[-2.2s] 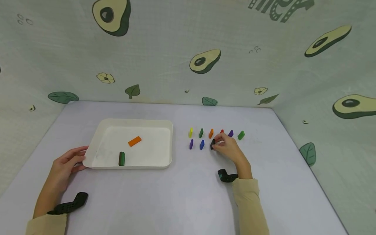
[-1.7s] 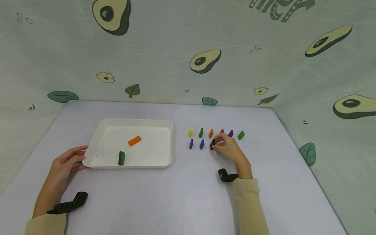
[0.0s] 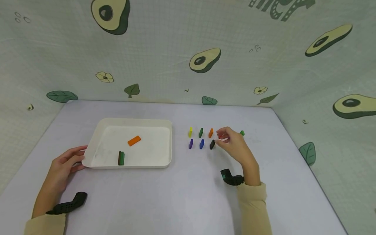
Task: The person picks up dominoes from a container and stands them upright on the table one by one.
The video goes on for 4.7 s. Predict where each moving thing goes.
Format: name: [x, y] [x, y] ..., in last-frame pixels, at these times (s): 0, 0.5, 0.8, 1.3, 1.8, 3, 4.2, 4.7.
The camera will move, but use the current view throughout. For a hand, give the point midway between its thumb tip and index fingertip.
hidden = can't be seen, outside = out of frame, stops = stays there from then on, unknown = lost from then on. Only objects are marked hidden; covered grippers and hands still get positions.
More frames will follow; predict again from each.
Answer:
right hand: [218, 138] [196, 142] [177, 146] [146, 154] [131, 157] [118, 158] [121, 164] [126, 160]

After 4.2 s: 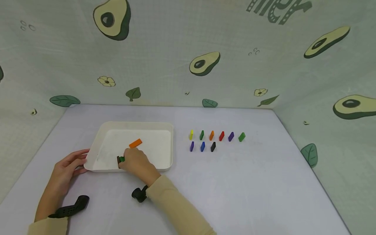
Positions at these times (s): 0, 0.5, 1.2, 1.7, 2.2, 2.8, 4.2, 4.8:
green domino: [122, 159] [125, 157] [137, 148] [158, 142] [191, 140] [226, 137] [213, 131] [213, 131]
right hand: [123, 167] [128, 163] [139, 151] [160, 141] [194, 140] [231, 137] [236, 130] [223, 122]

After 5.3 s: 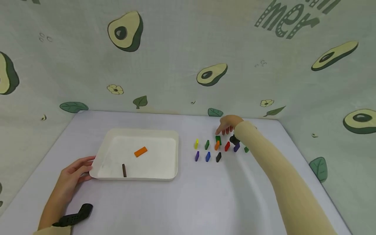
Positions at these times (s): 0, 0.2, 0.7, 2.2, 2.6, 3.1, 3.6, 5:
green domino: [219, 140] [219, 140] [219, 140] [235, 138] [236, 147] [233, 156] [231, 157] [230, 158]
right hand: [222, 136] [221, 137] [220, 137] [238, 138] [240, 148] [237, 158] stops

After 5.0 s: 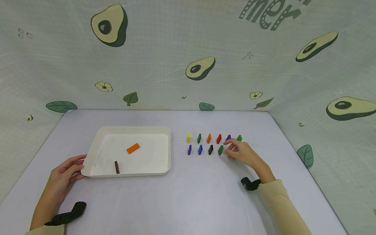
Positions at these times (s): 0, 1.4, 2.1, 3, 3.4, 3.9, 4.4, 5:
brown domino: [117, 167] [117, 167] [117, 167] [116, 165] [116, 165] [115, 165] [115, 163] [124, 158]
right hand: [226, 150] [147, 161] [121, 165] [114, 171] [118, 172] [117, 171] [117, 168] [126, 159]

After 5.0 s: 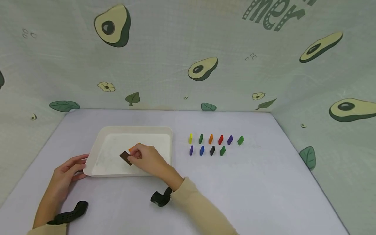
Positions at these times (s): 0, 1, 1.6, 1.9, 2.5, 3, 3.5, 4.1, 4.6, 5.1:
brown domino: [126, 158] [174, 152] [215, 152] [229, 153] [240, 153] [236, 152] stops
right hand: [128, 159] [177, 154] [221, 156] [236, 158] [244, 153] [242, 153] [240, 153] stops

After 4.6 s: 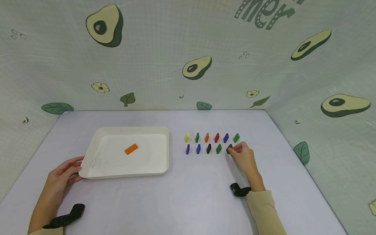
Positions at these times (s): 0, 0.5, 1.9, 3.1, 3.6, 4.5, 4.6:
right hand: [235, 151] [234, 150] [161, 139] [132, 147] stops

